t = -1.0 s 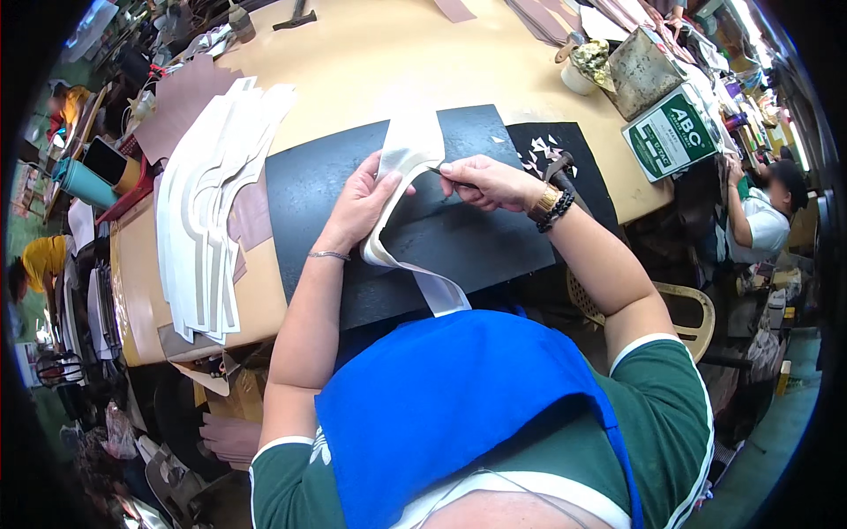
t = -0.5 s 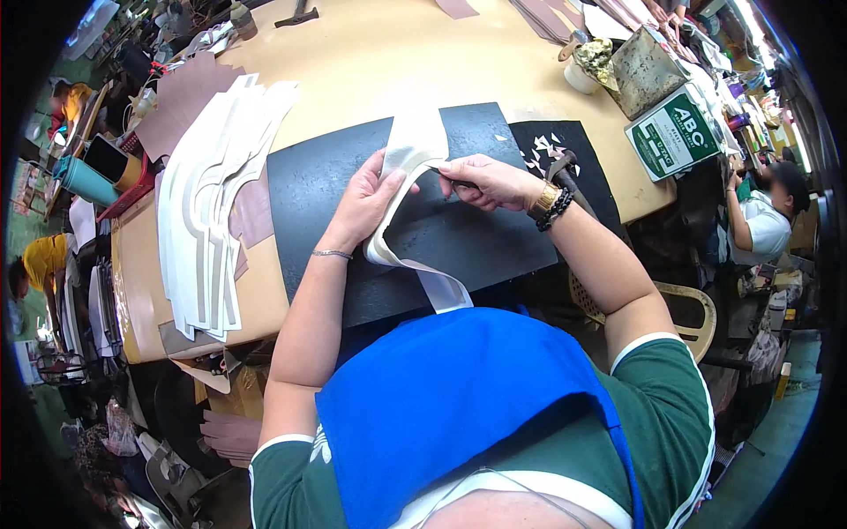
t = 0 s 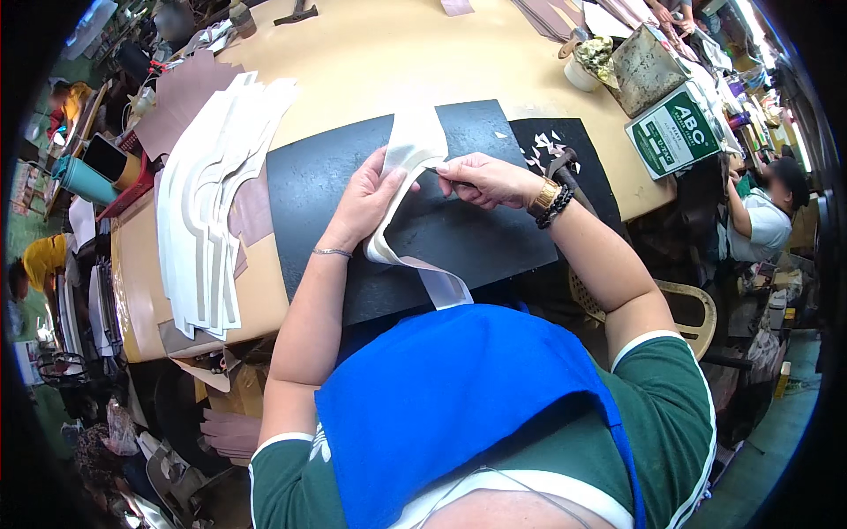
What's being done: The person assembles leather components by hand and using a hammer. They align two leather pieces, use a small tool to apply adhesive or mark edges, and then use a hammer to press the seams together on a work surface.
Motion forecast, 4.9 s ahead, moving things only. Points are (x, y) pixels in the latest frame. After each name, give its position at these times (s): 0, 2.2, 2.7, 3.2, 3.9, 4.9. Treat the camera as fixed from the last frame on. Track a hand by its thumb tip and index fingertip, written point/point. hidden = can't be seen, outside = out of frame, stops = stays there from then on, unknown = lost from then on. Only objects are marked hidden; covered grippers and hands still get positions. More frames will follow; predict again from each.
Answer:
white curved leather piece with beige edge strip: (388, 209) (376, 222) (376, 222) (376, 222) (373, 213) (392, 209)
small dark thread snips: (449, 177) (596, 163) stops
right hand: (440, 166)/(451, 194) (489, 141)/(510, 117) (489, 141)/(509, 117) (489, 140)/(510, 117) (481, 145)/(498, 120) (494, 137)/(495, 131)

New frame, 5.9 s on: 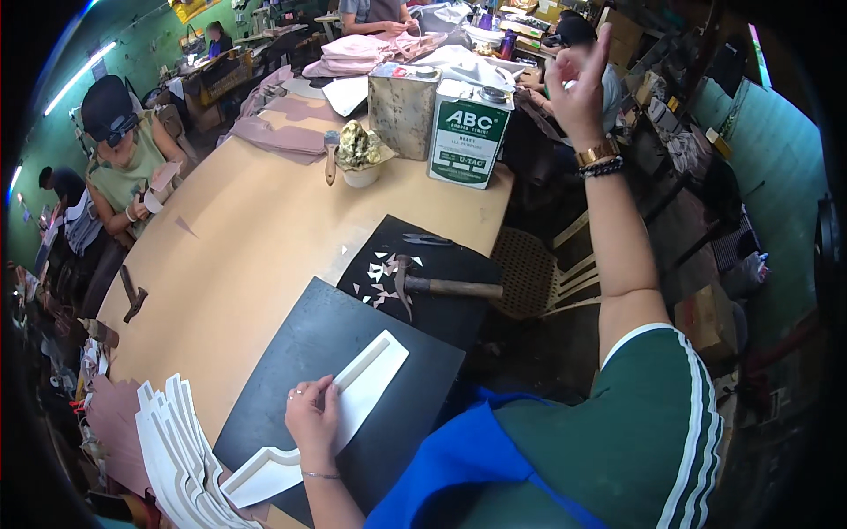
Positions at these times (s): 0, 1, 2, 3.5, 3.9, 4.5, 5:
white curved leather piece with beige edge strip: (331, 426) (335, 430) (333, 438) (333, 433) (292, 417) (223, 400) (194, 384)
left hand: (333, 386)/(331, 384) (345, 385)/(342, 386) (344, 386)/(341, 384) (336, 383)/(330, 379) (278, 369)/(272, 369) (236, 392)/(218, 388) (198, 377)/(186, 367)
right hand: (547, 63)/(604, 28) (394, 351)/(389, 344) (387, 373)/(374, 349) (412, 300)/(402, 285) (474, 215)/(467, 206) (523, 155)/(511, 154) (580, 141)/(556, 149)

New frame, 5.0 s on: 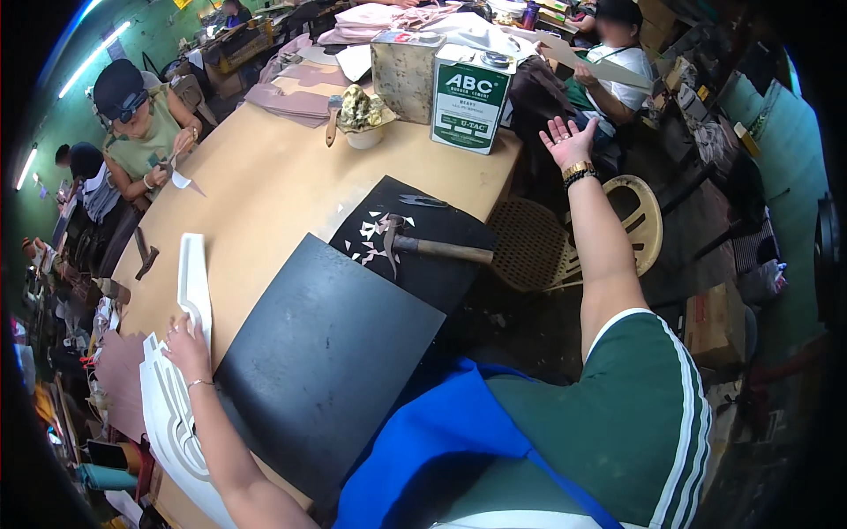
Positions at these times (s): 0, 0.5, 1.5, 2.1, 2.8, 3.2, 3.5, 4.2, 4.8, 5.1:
white curved leather piece with beige edge strip: (195, 333) (194, 356) stops
grey notched cardboard template: (596, 69) (611, 105) (305, 345) (261, 342) (262, 344) (257, 360) (258, 362) (254, 371) (257, 360) (260, 353)
grey notched cardboard template: (596, 65) (610, 103) (288, 319) (258, 280) (274, 262) (283, 253) (282, 248) (292, 241) (289, 245) (260, 264)
left hand: (201, 327)/(190, 318) (296, 397)/(282, 380) (283, 328)/(283, 312) (265, 340)/(255, 324) (272, 342)/(260, 328) (275, 349)/(259, 340) (273, 351)/(257, 344) (289, 350)/(268, 346) (273, 349)/(260, 336) (269, 341)/(258, 325)
right hand: (593, 112)/(569, 119) (628, 97)/(628, 109) (263, 268)/(268, 291) (340, 267)/(335, 267) unknown

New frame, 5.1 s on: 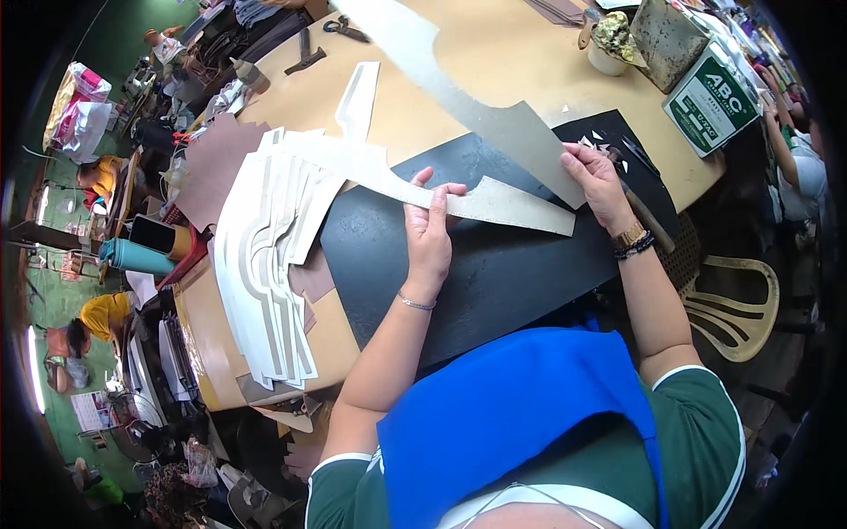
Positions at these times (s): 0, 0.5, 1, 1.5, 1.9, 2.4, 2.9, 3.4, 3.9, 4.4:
grey notched cardboard template: (417, 196) (425, 192) (434, 204) (437, 213) (462, 206) (446, 205) (473, 230) (524, 236) (466, 186) (442, 104)
grey notched cardboard template: (466, 108) (440, 177) (509, 139) (542, 139) (480, 166) (471, 191) (468, 197) (463, 226) (459, 248) (394, 267)
left hand: (439, 189)/(430, 167) (450, 190)/(444, 168) (444, 187)/(446, 170) (473, 211)/(468, 184) (477, 213)/(462, 168) (477, 206)/(468, 172) (475, 197)/(468, 173) (477, 204)/(470, 175) (480, 245)/(480, 210) (395, 247)/(419, 250)
right hand: (564, 156)/(551, 147) (519, 235)/(510, 207) (516, 185)/(514, 166) (543, 138)/(539, 118) (511, 191)/(512, 140) (506, 220)/(500, 181) (512, 228)/(497, 189) (512, 225)/(507, 195) (516, 197)/(504, 196) (467, 250)/(444, 204)

